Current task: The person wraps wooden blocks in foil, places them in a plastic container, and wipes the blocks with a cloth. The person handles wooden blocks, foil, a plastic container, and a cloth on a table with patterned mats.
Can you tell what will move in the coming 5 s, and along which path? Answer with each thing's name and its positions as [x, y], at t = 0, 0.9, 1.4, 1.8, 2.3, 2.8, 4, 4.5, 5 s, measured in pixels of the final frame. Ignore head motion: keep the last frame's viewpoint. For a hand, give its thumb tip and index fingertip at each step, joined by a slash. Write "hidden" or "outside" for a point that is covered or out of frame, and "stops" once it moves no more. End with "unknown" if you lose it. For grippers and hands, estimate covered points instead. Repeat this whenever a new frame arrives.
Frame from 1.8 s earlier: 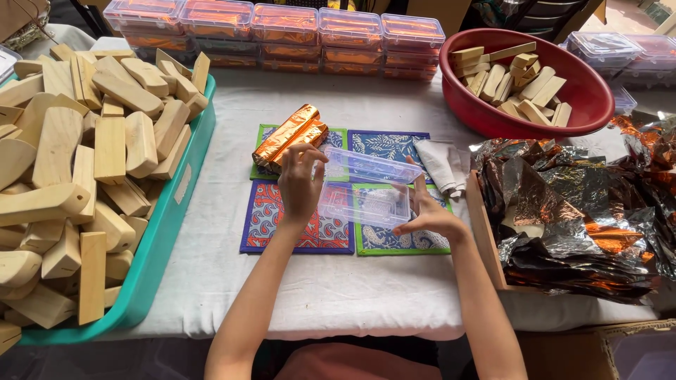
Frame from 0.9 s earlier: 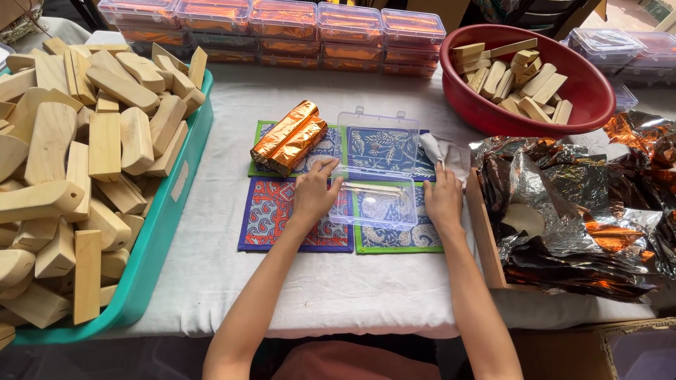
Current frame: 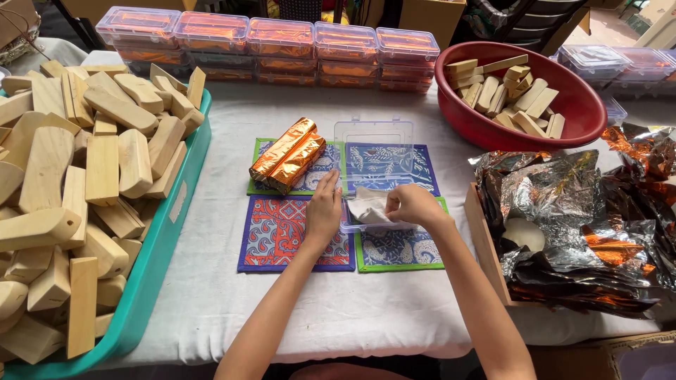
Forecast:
white cloth: [372, 208] [385, 218] [350, 201] [384, 214] [351, 212] [380, 203] [436, 182] [428, 177] [424, 174]
left hand: [339, 189]/[335, 172] [336, 188]/[336, 169] [337, 189]/[336, 170] [334, 189]/[335, 172] [335, 189]/[329, 171] [335, 189]/[329, 171] [324, 178]/[310, 162] [300, 184]/[287, 167] [305, 184]/[295, 166]
right hand: [388, 219]/[385, 213] [393, 227]/[383, 219] [362, 203]/[351, 196] [396, 209]/[386, 208] [358, 216]/[342, 208] [387, 202]/[385, 200] [396, 182]/[401, 166] [403, 175]/[414, 162] [422, 163]/[423, 171]

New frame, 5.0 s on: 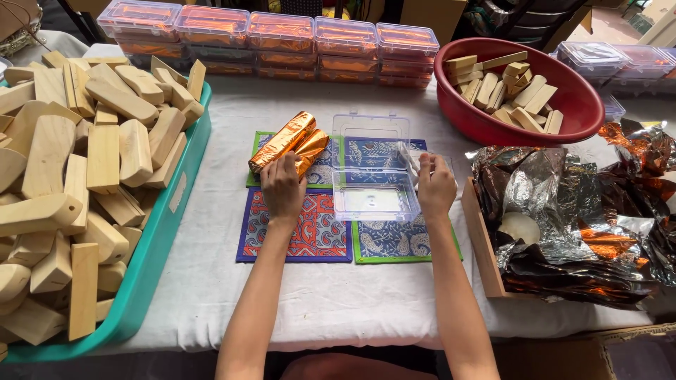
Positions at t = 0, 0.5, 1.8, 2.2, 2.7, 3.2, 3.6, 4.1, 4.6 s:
white cloth: [423, 165] [427, 168] [427, 168] [427, 168] [427, 168] [427, 168] [427, 166] [453, 174] [455, 177]
copper foil-wrapped block bundle: [304, 154] [303, 139] [375, 162] [372, 186] [369, 204] [375, 206] stops
left hand: [305, 176]/[294, 158] [302, 158]/[275, 148] [369, 188]/[363, 165] [358, 183]/[332, 151] [356, 193]/[351, 178] [364, 203]/[361, 199] stops
right hand: [421, 155]/[422, 162] [406, 154]/[425, 139] [396, 161]/[391, 156] [380, 180]/[379, 174] [372, 195]/[370, 192] [373, 189]/[374, 183] [418, 164]/[415, 170] [413, 169]/[434, 150] [385, 200]/[385, 194]

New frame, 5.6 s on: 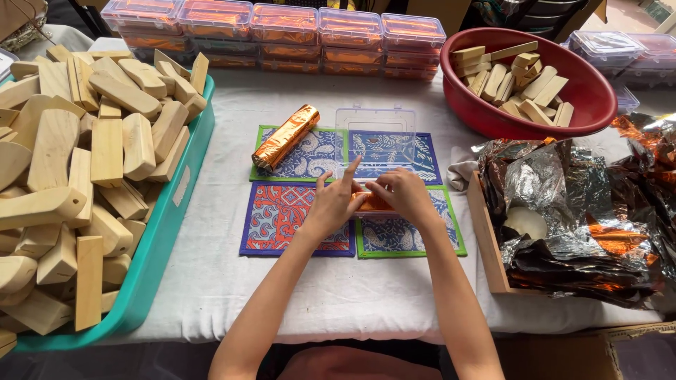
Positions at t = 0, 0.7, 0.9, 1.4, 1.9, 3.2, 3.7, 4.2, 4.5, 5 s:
copper foil-wrapped block bundle: [286, 137] [291, 135] [293, 133] [359, 138] [379, 147] [366, 177] [368, 182] [376, 180] stops
left hand: [366, 197]/[359, 163] [289, 155]/[265, 125] [294, 149]/[265, 129] [354, 160]/[333, 144] [378, 177]/[370, 156] [360, 179]/[337, 167] [362, 181]/[340, 162] [355, 180]/[356, 174] stops
right hand: [370, 184]/[379, 189] [366, 185]/[376, 192] [366, 186]/[375, 190] [379, 161]/[381, 150] [401, 155]/[395, 158] [382, 169]/[380, 165] [380, 172]/[382, 169] [399, 164]/[398, 156] [403, 174]/[398, 167] [408, 180]/[404, 166]

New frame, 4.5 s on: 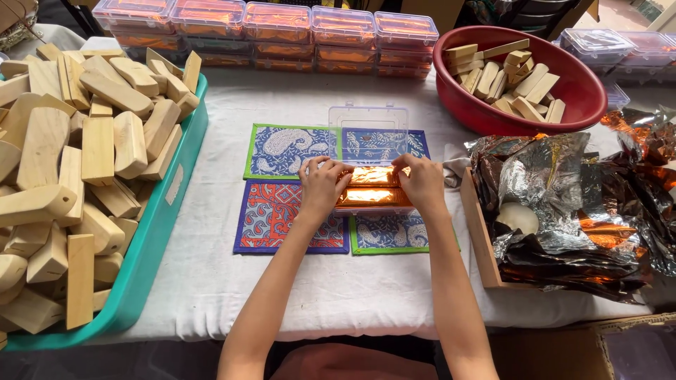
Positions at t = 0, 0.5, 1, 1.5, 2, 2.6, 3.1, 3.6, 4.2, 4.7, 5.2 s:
left hand: [351, 176]/[350, 170] [350, 177]/[350, 170] [350, 177]/[347, 163] [338, 173]/[336, 148] [339, 185]/[333, 176] [322, 159]/[325, 155] [327, 157]/[329, 149] [357, 193]/[319, 143] [333, 185]/[333, 159] [346, 185]/[342, 160] [357, 218]/[368, 179]
right hand: [399, 172]/[394, 164] [403, 177]/[399, 164] [405, 166]/[399, 155] [380, 177]/[378, 172] [380, 178]/[378, 171] [415, 149]/[407, 144] [429, 143]/[409, 148] [435, 148]/[409, 141] [391, 189]/[393, 153] [390, 193]/[386, 161] [390, 185]/[385, 167]

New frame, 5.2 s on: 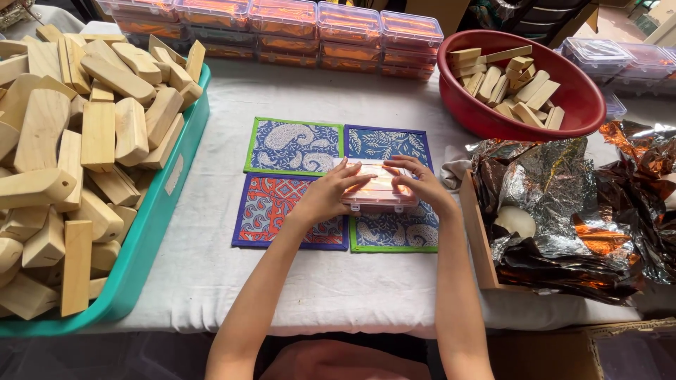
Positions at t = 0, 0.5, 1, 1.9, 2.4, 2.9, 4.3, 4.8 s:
clear plastic hinged container: [375, 185] [369, 168] [367, 165] [364, 162] [363, 163] [368, 159] [362, 171] [362, 169]
white cloth: [454, 172] [454, 172] [454, 172] [454, 172] [454, 172] [454, 172] [362, 173] [384, 164]
left hand: [357, 214]/[370, 175] [354, 179]/[353, 157] [349, 162]/[345, 141] [345, 158]/[346, 144] [346, 162]/[327, 137] [352, 168]/[338, 148] [329, 171]/[324, 148] [334, 169]/[316, 148]
right hand: [391, 182]/[386, 163] [383, 199]/[380, 158] [384, 170]/[387, 139] [383, 160]/[383, 140] [381, 164]/[387, 139] [416, 153]/[420, 144] [385, 162]/[392, 150] [373, 166]/[378, 147]

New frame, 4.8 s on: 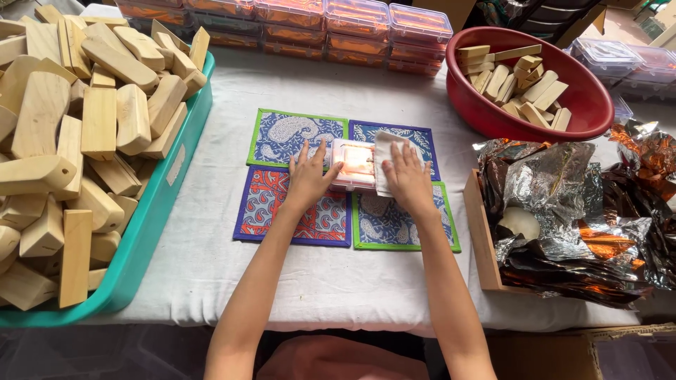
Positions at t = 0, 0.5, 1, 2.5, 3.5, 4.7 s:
clear plastic hinged container: [370, 166] [373, 168] [379, 171] [358, 151] [366, 189] [371, 180]
white cloth: [393, 161] [360, 166] [408, 152] [379, 160] [380, 165] [411, 173]
left hand: [341, 164]/[324, 142] [335, 166]/[337, 154] [347, 174]/[346, 143] [341, 145]/[343, 146] [345, 149]/[353, 154] [346, 158]/[343, 153]
right hand: [381, 162]/[387, 143] [337, 180]/[344, 149] [408, 146]/[414, 144] [388, 150]/[387, 135] [382, 160]/[384, 138] [406, 158]/[409, 146]

